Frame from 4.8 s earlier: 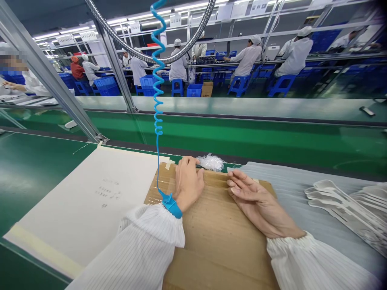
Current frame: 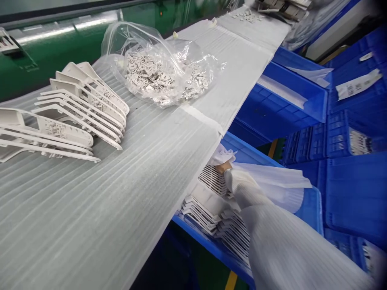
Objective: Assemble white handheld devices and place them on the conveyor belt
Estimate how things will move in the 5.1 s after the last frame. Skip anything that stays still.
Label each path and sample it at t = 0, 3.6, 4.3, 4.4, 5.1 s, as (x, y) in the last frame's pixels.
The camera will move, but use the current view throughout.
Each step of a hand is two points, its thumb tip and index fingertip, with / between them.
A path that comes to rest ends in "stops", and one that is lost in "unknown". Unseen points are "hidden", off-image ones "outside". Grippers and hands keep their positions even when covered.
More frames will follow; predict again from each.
white device body with green circuit board: (6, 42) (6, 42) (6, 42) (6, 42) outside

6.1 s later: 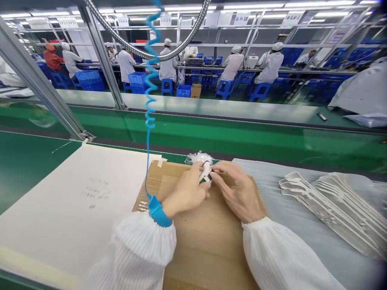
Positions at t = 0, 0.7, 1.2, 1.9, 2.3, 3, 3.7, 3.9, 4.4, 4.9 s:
white device body with green circuit board: (206, 171) (179, 157) (183, 158) (209, 167) (202, 169) (194, 161) (215, 166) (215, 163) (224, 168) (232, 173)
white front cover with display window: hidden hidden hidden (249, 176) (226, 164) (232, 164) (222, 164) (222, 162) (229, 164) (237, 169)
left hand: (209, 186)/(210, 167) (188, 152)/(183, 148) (197, 154)/(189, 148) (226, 180)/(219, 166) (220, 176)/(212, 175) (187, 146)/(203, 163) (216, 175)/(212, 165) (217, 171)/(212, 161) (219, 174)/(220, 165) (222, 180)/(216, 171)
right hand: (213, 174)/(210, 168) (221, 159)/(219, 161) (281, 178)/(279, 174) (244, 162)/(243, 157) (225, 166)/(225, 151) (236, 161)/(229, 154) (220, 169)/(216, 162) (220, 168)/(216, 161) (234, 160)/(219, 162) (238, 158)/(228, 164)

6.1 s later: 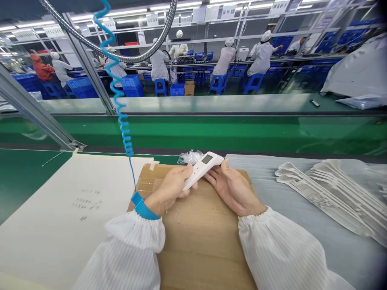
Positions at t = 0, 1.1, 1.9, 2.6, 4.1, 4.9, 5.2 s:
white device body with green circuit board: (201, 172) (78, 130) stops
white front cover with display window: (201, 169) (78, 129) stops
left hand: (196, 164)/(198, 180) (182, 168)/(182, 162) stops
right hand: (225, 155)/(207, 158) (211, 168)/(214, 161) (209, 171)/(213, 161) (208, 170)/(213, 162) (207, 170)/(212, 165) (214, 159)/(212, 162) (215, 159)/(210, 164)

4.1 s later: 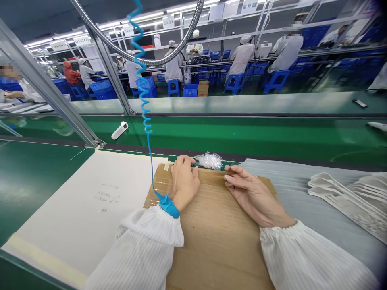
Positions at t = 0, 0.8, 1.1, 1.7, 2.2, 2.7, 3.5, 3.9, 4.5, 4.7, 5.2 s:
left hand: (194, 168)/(196, 163) (194, 168)/(195, 163) (194, 168)/(196, 163) (193, 167)/(194, 162) (193, 167)/(194, 162) (190, 166)/(191, 161) (189, 164)/(183, 152) (183, 169)/(193, 156) (182, 167)/(191, 157) (183, 168)/(192, 157) (186, 166)/(195, 160)
right hand: (226, 175)/(230, 169) (233, 163)/(230, 166) (235, 163)/(228, 168) (236, 165)/(232, 170) (232, 170)/(236, 168) (228, 176)/(235, 162) (229, 173)/(234, 164) stops

